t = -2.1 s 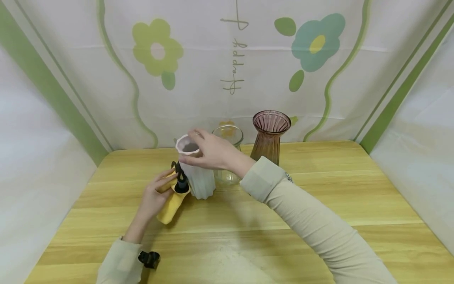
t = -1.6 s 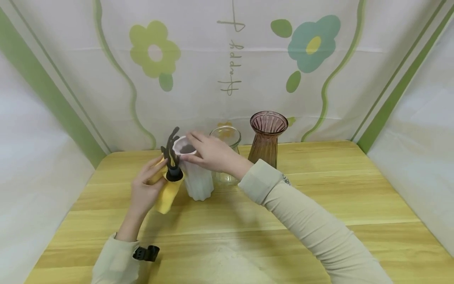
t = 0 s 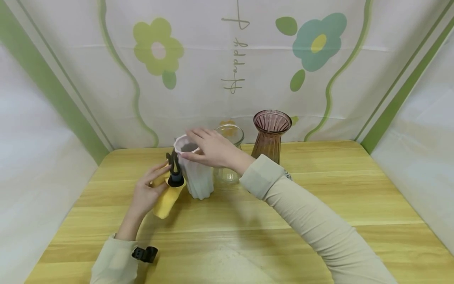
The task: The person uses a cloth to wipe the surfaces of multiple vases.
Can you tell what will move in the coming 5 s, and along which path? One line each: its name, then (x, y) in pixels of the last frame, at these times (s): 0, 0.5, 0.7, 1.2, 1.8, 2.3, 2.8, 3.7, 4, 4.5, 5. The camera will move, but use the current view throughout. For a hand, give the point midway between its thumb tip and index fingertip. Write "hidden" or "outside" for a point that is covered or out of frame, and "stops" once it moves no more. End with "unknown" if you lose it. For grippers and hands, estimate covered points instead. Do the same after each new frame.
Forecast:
yellow cloth with black cleaning tool: (170, 192) (172, 187) (173, 188) (172, 198) (169, 195) (172, 188) (169, 191) (167, 201) (167, 195) (170, 188) (169, 202)
left hand: (167, 177) (168, 173) (167, 175) (170, 186) (165, 180) (166, 172) (165, 175) (166, 186) (163, 179) (164, 171) (168, 186)

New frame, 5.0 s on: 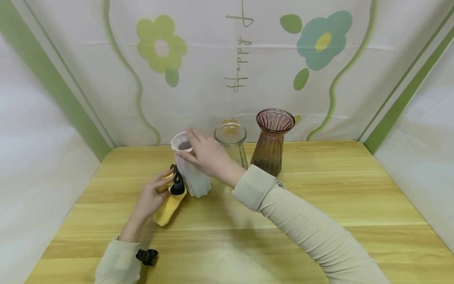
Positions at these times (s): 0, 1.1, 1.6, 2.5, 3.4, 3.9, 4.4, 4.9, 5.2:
yellow cloth with black cleaning tool: (171, 200) (168, 187) (172, 187) (171, 201) (174, 189) (172, 202) (171, 199) (170, 185) (172, 182)
left hand: (170, 185) (162, 170) (166, 173) (168, 186) (167, 174) (171, 187) (169, 183) (162, 170) (162, 165)

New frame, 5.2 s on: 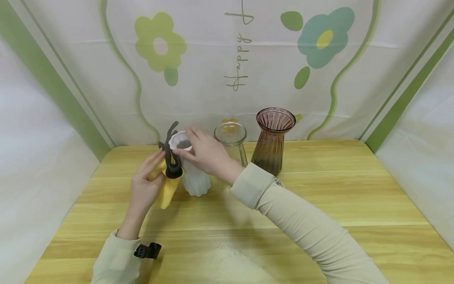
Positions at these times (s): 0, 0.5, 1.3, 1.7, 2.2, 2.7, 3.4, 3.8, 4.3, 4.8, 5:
yellow cloth with black cleaning tool: (171, 181) (170, 192) (167, 194) (167, 185) (170, 188) (170, 200) (168, 185) (170, 186) (169, 202) (166, 199) (164, 192)
left hand: (161, 165) (165, 174) (162, 177) (160, 169) (165, 170) (169, 183) (161, 167) (164, 170) (168, 186) (164, 182) (158, 176)

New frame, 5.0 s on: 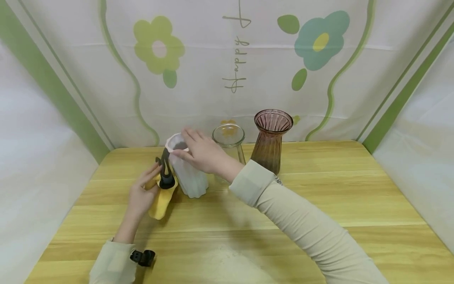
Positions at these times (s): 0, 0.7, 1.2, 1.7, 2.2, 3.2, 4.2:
yellow cloth with black cleaning tool: (163, 193) (165, 191) (165, 204) (163, 193) (164, 187) (165, 201) (164, 193)
left hand: (157, 178) (159, 177) (164, 188) (156, 177) (157, 170) (162, 187) (159, 178)

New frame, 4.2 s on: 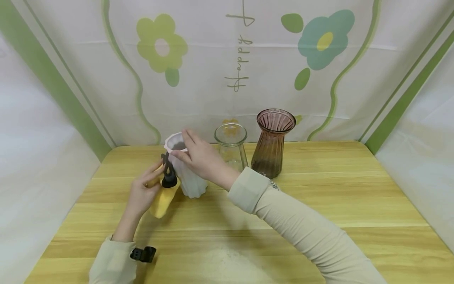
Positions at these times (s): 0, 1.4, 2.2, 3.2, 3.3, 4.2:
yellow cloth with black cleaning tool: (165, 192) (166, 187) (165, 203) (165, 189) stops
left hand: (161, 176) (157, 171) (163, 188) (158, 173) stops

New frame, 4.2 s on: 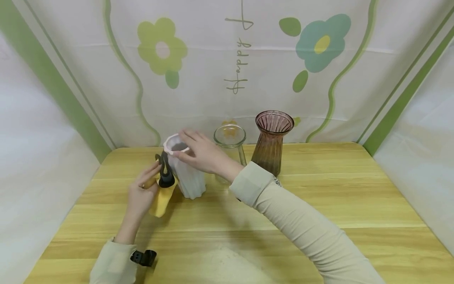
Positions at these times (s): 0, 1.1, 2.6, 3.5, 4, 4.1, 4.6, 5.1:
yellow cloth with black cleaning tool: (163, 191) (165, 200) (167, 198) (164, 185) (166, 194) (168, 197) (167, 196) (167, 183)
left hand: (156, 176) (161, 185) (162, 184) (156, 170) (164, 179) (164, 182) (164, 181) (158, 168)

